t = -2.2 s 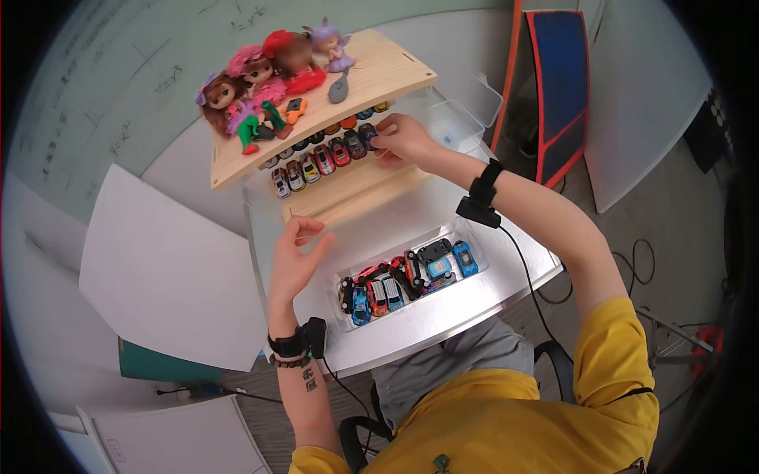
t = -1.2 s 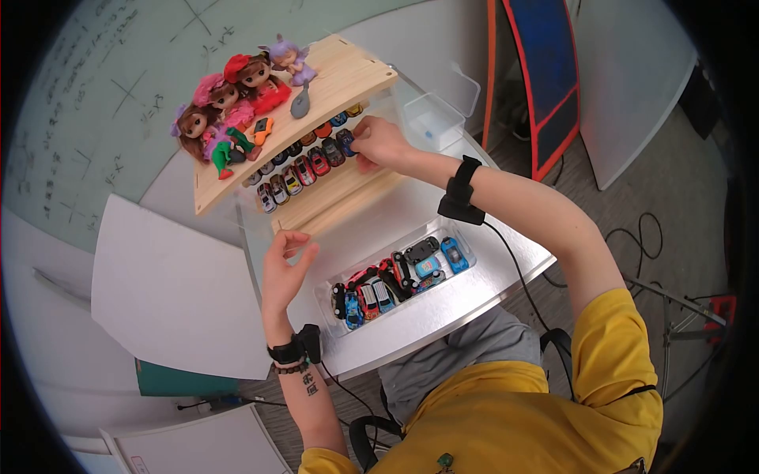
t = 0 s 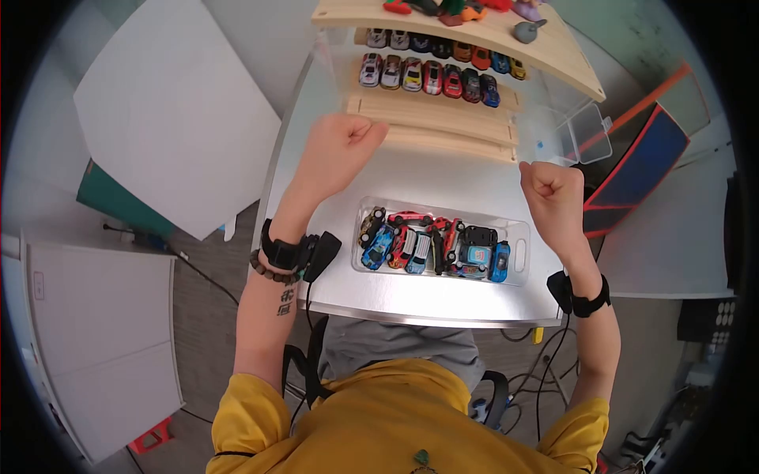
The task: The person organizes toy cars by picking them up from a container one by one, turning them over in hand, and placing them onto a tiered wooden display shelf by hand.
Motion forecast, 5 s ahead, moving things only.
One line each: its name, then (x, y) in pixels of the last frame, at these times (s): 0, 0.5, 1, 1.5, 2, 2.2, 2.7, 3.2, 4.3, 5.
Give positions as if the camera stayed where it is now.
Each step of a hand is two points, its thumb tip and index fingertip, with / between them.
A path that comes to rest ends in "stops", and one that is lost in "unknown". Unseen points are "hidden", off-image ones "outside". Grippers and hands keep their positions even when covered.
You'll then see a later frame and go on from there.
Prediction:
yellow and black toy car: (371, 225) (371, 225) (371, 231) (397, 195) (434, 157) (436, 165) (433, 151) (436, 148) (438, 137) (439, 138)
left hand: (382, 128)/(344, 145) (359, 105)/(324, 125) (357, 112)/(326, 124) (382, 134)/(360, 120) (429, 191)/(438, 114) (431, 199)/(440, 123) (431, 183)/(440, 114) (433, 183)/(439, 109) (432, 171)/(426, 119) (434, 173)/(428, 119)
right hand: (522, 170)/(551, 189) (396, 227)/(392, 225) (396, 237)/(393, 235) (428, 200)/(420, 189) (465, 154)/(459, 136) (472, 166)/(462, 136) (463, 179)/(463, 119) (454, 179)/(451, 106) (456, 166)/(452, 96) (457, 165)/(455, 105)

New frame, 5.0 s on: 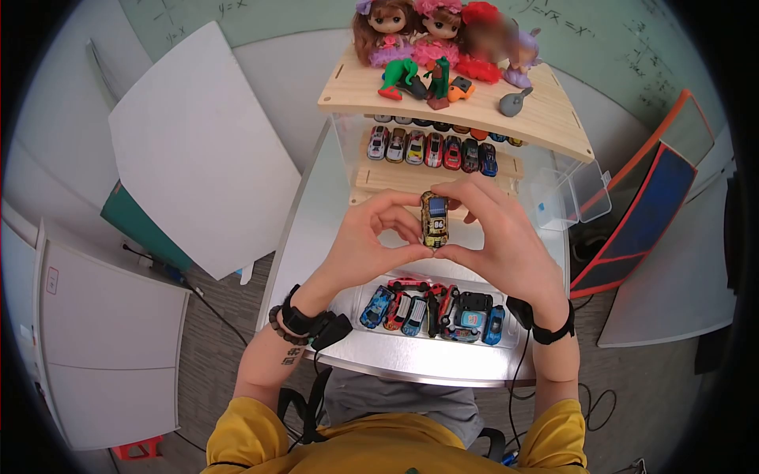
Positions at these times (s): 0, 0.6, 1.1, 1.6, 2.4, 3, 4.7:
yellow and black toy car: (434, 219) (438, 224) (437, 224) (436, 226) (438, 226) (438, 226) (519, 189)
left hand: (428, 253)/(424, 201) (432, 254)/(428, 200) (431, 246)/(427, 212) (430, 251)/(426, 205) (433, 246)/(427, 215) (433, 252)/(426, 227) (372, 182)/(385, 186)
right hand: (445, 250)/(443, 196) (452, 249)/(444, 199) (452, 250)/(443, 203) (452, 251)/(442, 203) (451, 252)/(443, 203) (452, 250)/(446, 205) (522, 218)/(525, 170)

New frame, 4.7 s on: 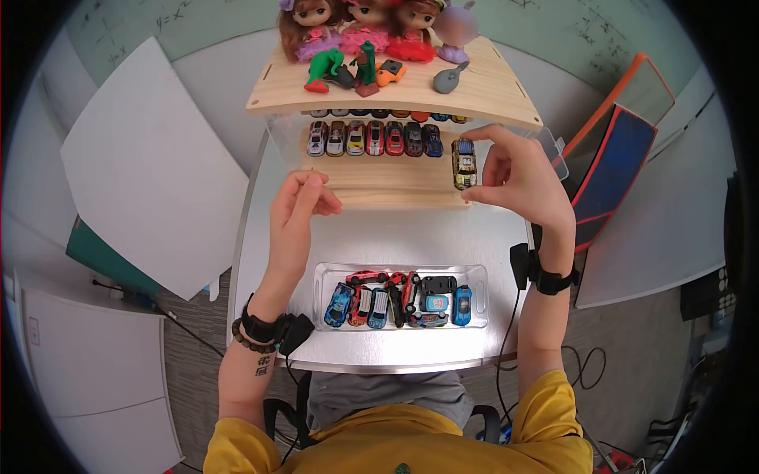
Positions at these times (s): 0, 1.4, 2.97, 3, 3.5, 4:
yellow and black toy car: (464, 165) (453, 153) (449, 142) stops
left hand: (312, 179)/(327, 181) (322, 184)/(336, 188) stops
right hand: (471, 194)/(469, 145) (458, 174)/(462, 152) (464, 170)/(465, 142) (464, 170)/(465, 142) (478, 174)/(470, 168) (473, 177)/(466, 171)

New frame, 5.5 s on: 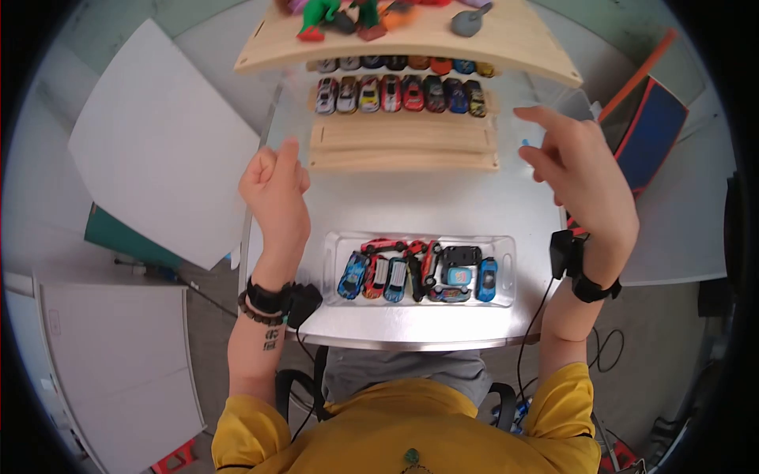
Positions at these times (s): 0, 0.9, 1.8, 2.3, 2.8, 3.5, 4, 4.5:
red toy car with striped white roof: (376, 277) (376, 277) (376, 277) (376, 275) (376, 278) (373, 279) (377, 274) (397, 227)
left hand: (294, 140)/(267, 183) (345, 166)/(319, 174) (357, 252)/(371, 244) (357, 281)/(380, 257) (359, 283)/(383, 257) (364, 280)/(376, 260) (356, 275)/(370, 254) (370, 243)/(370, 202)
right hand: (533, 152)/(525, 120) (508, 155)/(487, 113) (497, 163)/(479, 116) (507, 168)/(487, 122) (526, 172)/(510, 128) (454, 173)/(430, 120) (540, 175)/(525, 131) (496, 180)/(471, 129)

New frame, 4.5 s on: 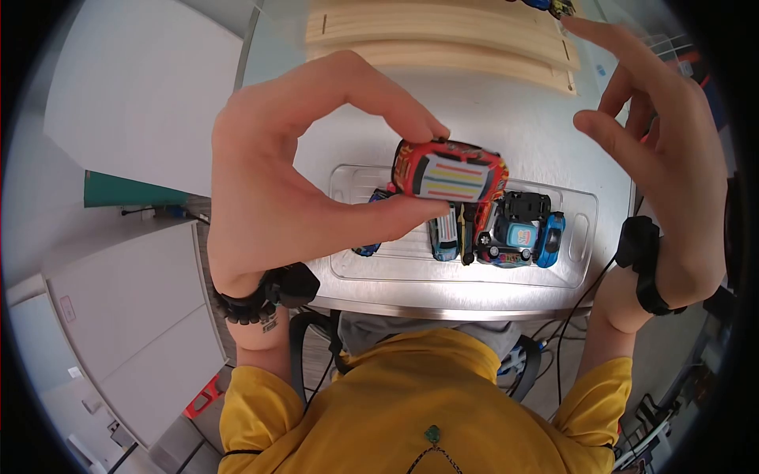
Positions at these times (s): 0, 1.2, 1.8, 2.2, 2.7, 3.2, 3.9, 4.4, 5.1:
red toy car with striped white roof: (449, 173) (494, 183) (511, 162) (506, 162) (511, 156) (516, 134) (514, 117) (525, 106) (543, 88)
left hand: (404, 205)/(408, 137) (480, 207)/(421, 49) (347, 200)/(407, 116) (359, 206)/(415, 123) (379, 216)/(432, 138) (363, 187)/(382, 143) (334, 161)/(358, 108) (360, 194)/(380, 200) (356, 198)/(364, 198)
right hand: (600, 121)/(576, 33) (555, 232)/(479, 133) (551, 218)/(490, 117) (547, 225)/(485, 113) (538, 236)/(491, 107) (542, 226)/(497, 84) (531, 199)/(490, 68) (552, 193)/(507, 52) (569, 189)/(524, 33)

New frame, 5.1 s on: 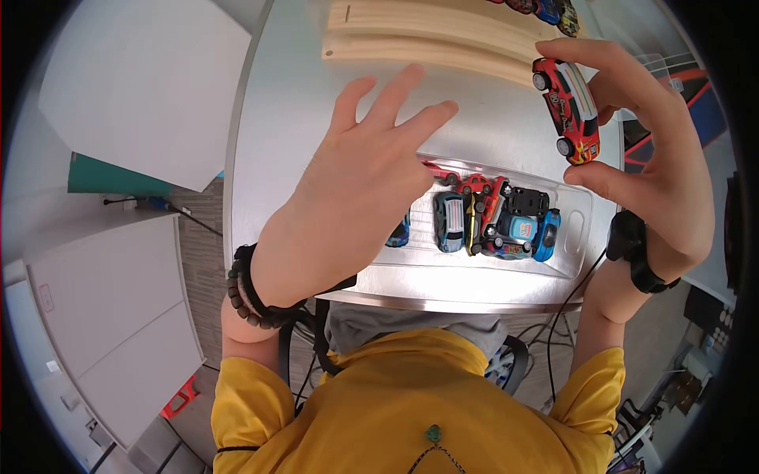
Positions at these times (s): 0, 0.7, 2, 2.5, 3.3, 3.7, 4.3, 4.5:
red toy car with striped white roof: (568, 110) (565, 103) (571, 99) (572, 99) (570, 104) (567, 106) (580, 98) (579, 102)
blue camouflage toy car: (398, 225) (450, 178) (449, 173) (460, 194) (459, 216) (457, 218) (477, 108) (402, 20)
left hand: (391, 189)/(398, 189) (404, 198)/(430, 147) (416, 185)/(446, 149) (430, 213)/(462, 169) (415, 220)/(474, 187) (417, 221)/(472, 192) (461, 167)/(454, 103) (430, 104)/(316, 39)
right hand: (581, 188)/(562, 68) (610, 183)/(607, 88) (582, 166)/(568, 59) (580, 150)/(565, 47) (579, 156)/(567, 54) (577, 156)/(565, 55) (586, 153)/(582, 51) (581, 161)/(582, 65)

